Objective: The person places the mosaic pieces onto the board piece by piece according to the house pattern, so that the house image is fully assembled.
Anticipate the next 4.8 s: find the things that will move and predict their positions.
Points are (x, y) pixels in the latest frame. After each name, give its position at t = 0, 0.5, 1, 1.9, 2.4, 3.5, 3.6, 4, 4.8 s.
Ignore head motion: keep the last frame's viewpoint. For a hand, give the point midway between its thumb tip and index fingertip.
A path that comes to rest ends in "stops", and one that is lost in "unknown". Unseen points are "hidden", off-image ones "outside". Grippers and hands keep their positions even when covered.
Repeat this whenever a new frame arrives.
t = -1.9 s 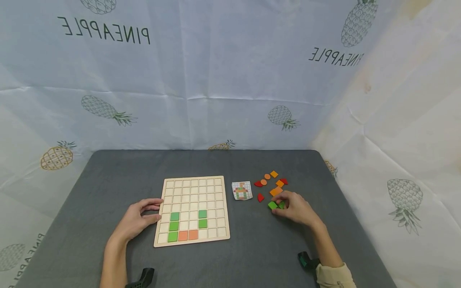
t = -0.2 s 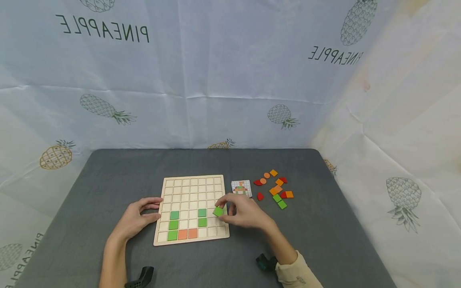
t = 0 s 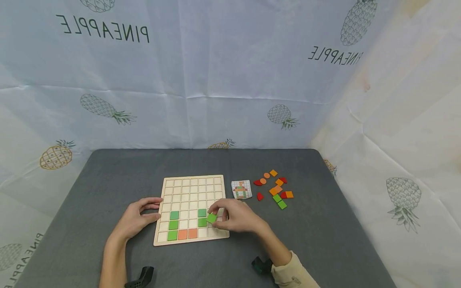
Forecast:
green square tile: (212, 218) (204, 229) stops
right hand: (210, 223) (202, 235) (201, 237) (215, 220) (235, 205) (283, 194) (286, 194) (291, 195) (290, 197)

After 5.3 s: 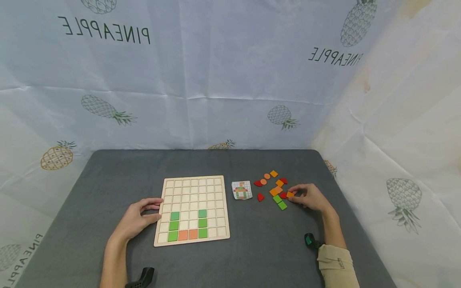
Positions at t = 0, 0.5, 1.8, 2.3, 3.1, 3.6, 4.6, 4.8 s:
orange square tile: (290, 194) (283, 192) (226, 190) (200, 198) (178, 205) stops
right hand: (291, 197) (283, 195) (223, 194) (197, 201) (172, 210) (171, 211) (188, 204) (195, 200)

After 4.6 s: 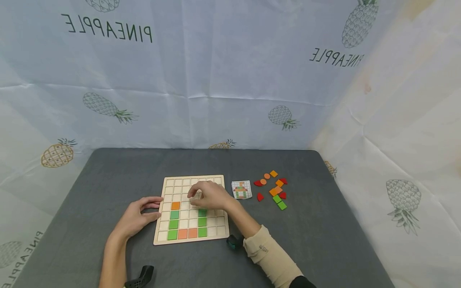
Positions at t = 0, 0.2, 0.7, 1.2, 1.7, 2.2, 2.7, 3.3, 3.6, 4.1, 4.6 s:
orange square tile: (274, 174) (274, 174) (274, 174) (274, 174) (274, 174) (273, 174) (273, 174) (274, 174) (275, 173) (268, 171) (252, 173)
right hand: (188, 203) (195, 199) (217, 189) (239, 180) (261, 172) (273, 172) (273, 174) (274, 175) (274, 175) (266, 173) (251, 176)

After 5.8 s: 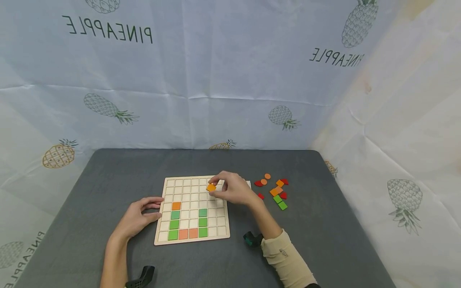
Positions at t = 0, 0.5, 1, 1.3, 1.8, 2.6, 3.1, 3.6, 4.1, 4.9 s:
orange square tile: (211, 188) (195, 196) (186, 203) stops
right hand: (208, 192) (191, 199) (181, 208) (181, 209) (182, 208) (184, 206) (205, 193) (232, 184) (261, 179) (282, 184)

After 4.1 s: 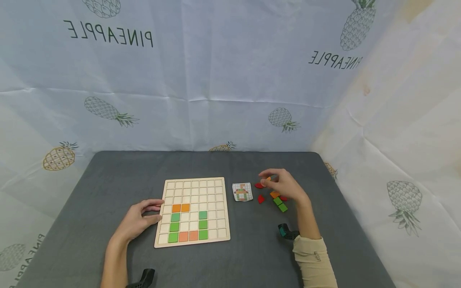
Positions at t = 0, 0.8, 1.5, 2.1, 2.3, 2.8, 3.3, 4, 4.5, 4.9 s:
orange square tile: (280, 185) (280, 185) (280, 185) (278, 184) (278, 185) (277, 183) (263, 182) (238, 184) (218, 191) (207, 198)
right hand: (261, 181) (282, 186) (280, 187) (280, 188) (280, 189) (279, 186) (264, 186) (237, 188) (217, 195) (205, 201)

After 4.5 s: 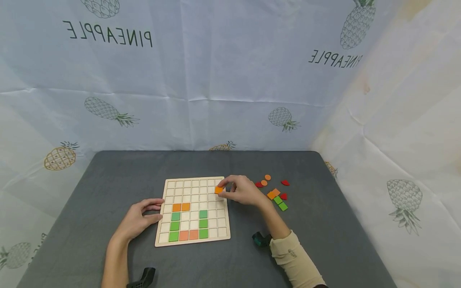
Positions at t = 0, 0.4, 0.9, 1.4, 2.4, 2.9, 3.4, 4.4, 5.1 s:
orange square tile: (218, 190) (207, 197) (197, 206) stops
right hand: (217, 194) (205, 201) (194, 211) (191, 211) (203, 202) (226, 193) (247, 189) (276, 191) (277, 194)

